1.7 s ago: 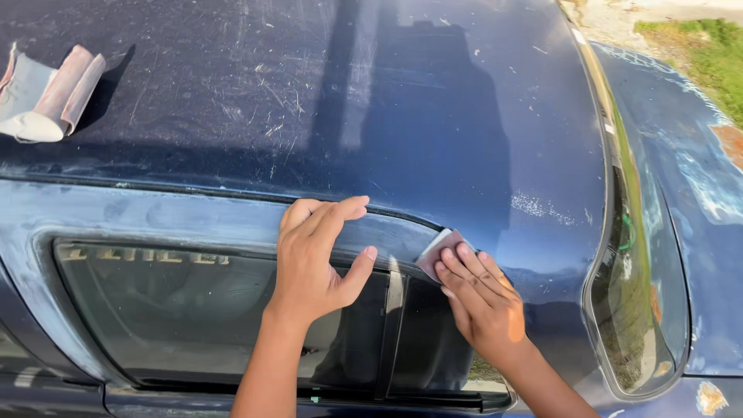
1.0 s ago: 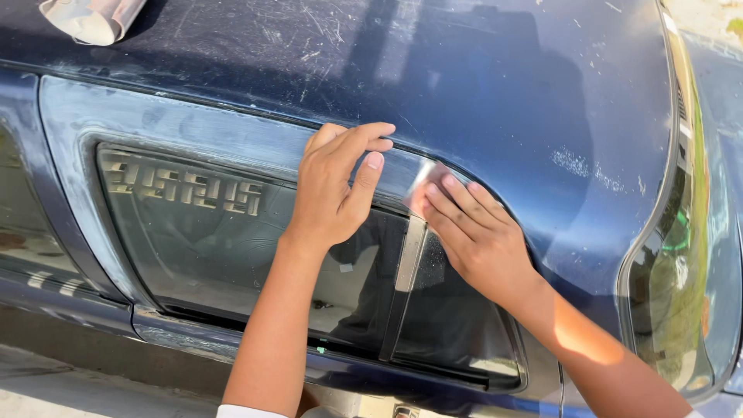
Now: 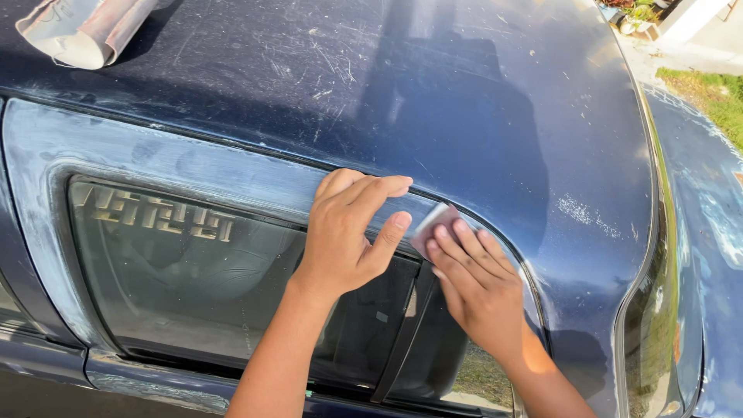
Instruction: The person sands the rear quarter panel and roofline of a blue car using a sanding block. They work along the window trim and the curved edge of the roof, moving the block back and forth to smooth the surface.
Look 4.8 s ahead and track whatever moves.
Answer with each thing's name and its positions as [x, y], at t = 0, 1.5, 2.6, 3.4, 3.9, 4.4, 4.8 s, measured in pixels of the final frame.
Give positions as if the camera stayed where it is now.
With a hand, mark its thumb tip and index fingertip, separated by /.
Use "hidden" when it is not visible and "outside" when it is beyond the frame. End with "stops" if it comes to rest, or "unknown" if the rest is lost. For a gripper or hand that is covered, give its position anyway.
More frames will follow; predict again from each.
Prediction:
small folded reddish-brown sandpaper: [438, 232] [462, 252] [495, 275] [471, 259] [516, 291] [471, 249] [465, 237]
left hand: [403, 214]/[409, 187] [425, 225]/[414, 190] [507, 312]/[499, 265] [483, 296]/[477, 256] [517, 327]/[527, 288] [483, 286]/[481, 247] [482, 275]/[476, 235]
right hand: [438, 267]/[430, 245] [458, 283]/[452, 263] [589, 323]/[570, 330] [522, 397]/[502, 388] [551, 355]/[542, 334] [578, 347]/[568, 334] [566, 342]/[562, 332]

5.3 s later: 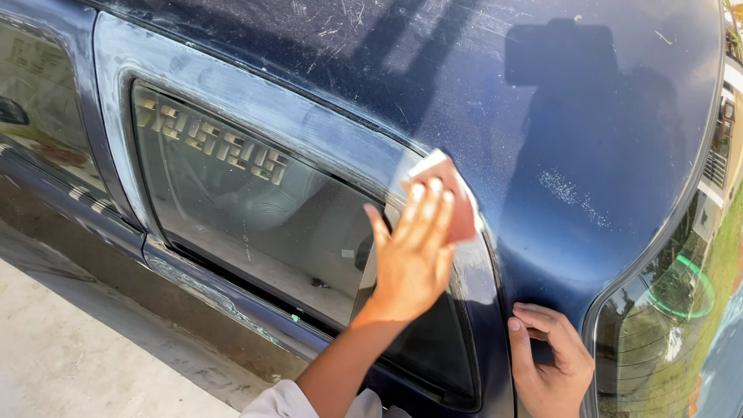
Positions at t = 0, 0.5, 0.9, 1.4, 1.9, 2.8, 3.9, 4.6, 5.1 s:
small folded reddish-brown sandpaper: [442, 199] [476, 274] [478, 271] [449, 212] [486, 319] [476, 277] [474, 291] [479, 289] [483, 313]
left hand: [452, 247]/[449, 196] [484, 299]/[484, 267] [473, 305]/[484, 264] [457, 260]/[456, 210] [487, 345]/[493, 310] [478, 306]/[485, 271] [476, 329]/[481, 288] [486, 320]/[488, 288] [487, 341]/[493, 311]
right hand: [516, 319]/[512, 314] [512, 339]/[507, 335] [512, 353]/[505, 348] [520, 366]/[516, 365] [525, 379]/[518, 373] [508, 373]/[523, 345] [509, 371]/[519, 343] [519, 397]/[531, 367] outside/[534, 404]

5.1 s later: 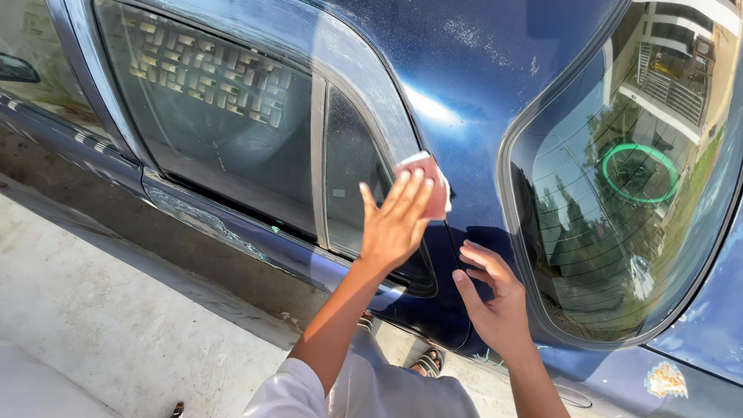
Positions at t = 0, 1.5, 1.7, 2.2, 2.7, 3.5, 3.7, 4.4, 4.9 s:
small folded reddish-brown sandpaper: [424, 186] [442, 217] [424, 167] [432, 194] [428, 208] [423, 186] [428, 196] [424, 198] [428, 220]
left hand: [430, 214]/[431, 181] [384, 20]/outside [377, 14]/outside [377, 24]/outside [398, 42]/[364, 34] [385, 42]/[368, 34] [394, 48]/[371, 34] [391, 45]/[375, 29] [399, 49]/[377, 35]
right hand: [454, 272]/[460, 252] [434, 242]/[421, 212] [413, 193]/[400, 162] [417, 218]/[410, 189] [410, 230]/[408, 202] [408, 212]/[406, 183] [412, 219]/[412, 192] [410, 223]/[413, 194] [413, 242]/[419, 214]

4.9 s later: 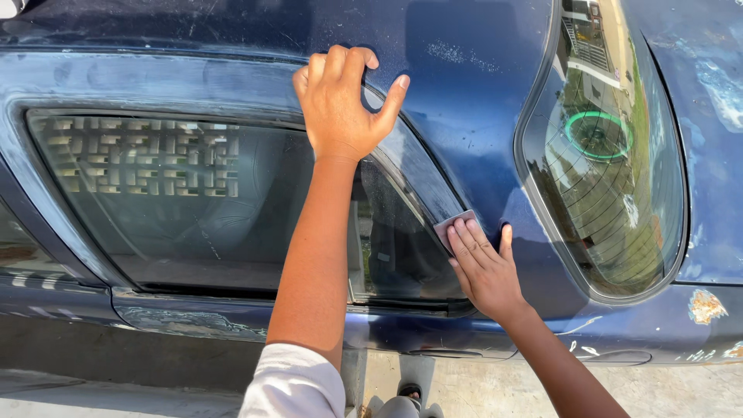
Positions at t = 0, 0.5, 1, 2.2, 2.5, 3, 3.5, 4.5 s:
small folded reddish-brown sandpaper: [460, 233] [457, 223] [442, 210] [458, 224] [416, 170] [438, 193] [455, 225] [441, 205]
left hand: [403, 77]/[374, 70] [391, 74]/[378, 76] [397, 89]/[375, 82] [420, 90]/[379, 34] [408, 84]/[371, 29] [406, 78]/[374, 30] [410, 79]/[377, 31] [429, 145]/[424, 84]
right hand: [452, 260]/[450, 231] [449, 252]/[449, 222] [437, 239]/[431, 210] [450, 249]/[447, 222] [411, 201]/[407, 170] [431, 222]/[427, 193] [449, 253]/[445, 224] [438, 228]/[432, 203]

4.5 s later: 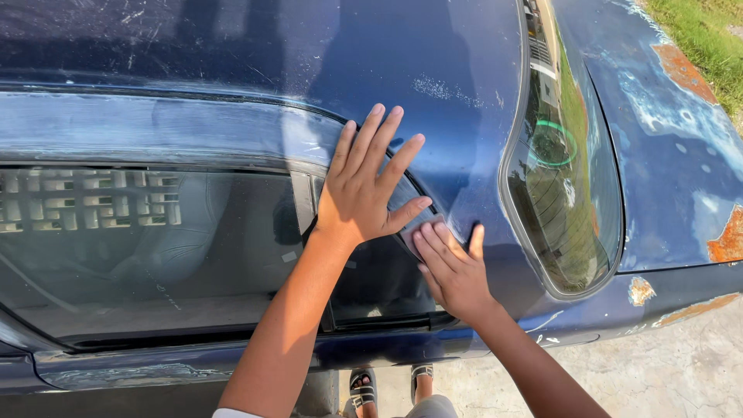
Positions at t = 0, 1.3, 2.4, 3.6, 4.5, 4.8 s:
small folded reddish-brown sandpaper: [426, 238] [436, 236] [457, 268] [454, 273] [457, 271] [442, 232]
left hand: [430, 198]/[422, 135] [420, 221]/[411, 150] [416, 231]/[406, 154] [413, 209]/[400, 154] [416, 230]/[406, 155] [410, 227]/[400, 153]
right hand: [424, 261]/[417, 237] [429, 260]/[421, 237] [450, 286]/[446, 266] [441, 289]/[438, 269] [451, 287]/[445, 267] [431, 258]/[429, 233]

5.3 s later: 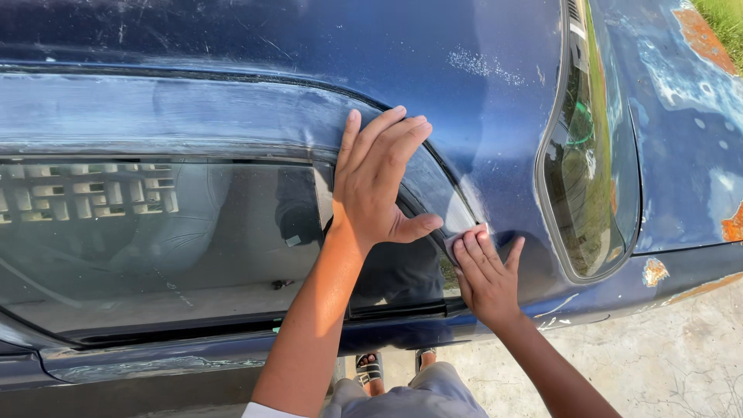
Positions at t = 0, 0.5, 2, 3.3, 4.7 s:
small folded reddish-brown sandpaper: [469, 246] [462, 237] [481, 231] [426, 167] [432, 175]
left hand: [441, 221]/[427, 130] [439, 236]/[423, 123] [436, 247]/[418, 138] [421, 258]/[397, 141] [413, 255]/[391, 136]
right hand: [458, 266]/[456, 243] [450, 260]/[447, 236] [508, 229]/[484, 222] [409, 210]/[401, 180] [420, 208]/[405, 189]

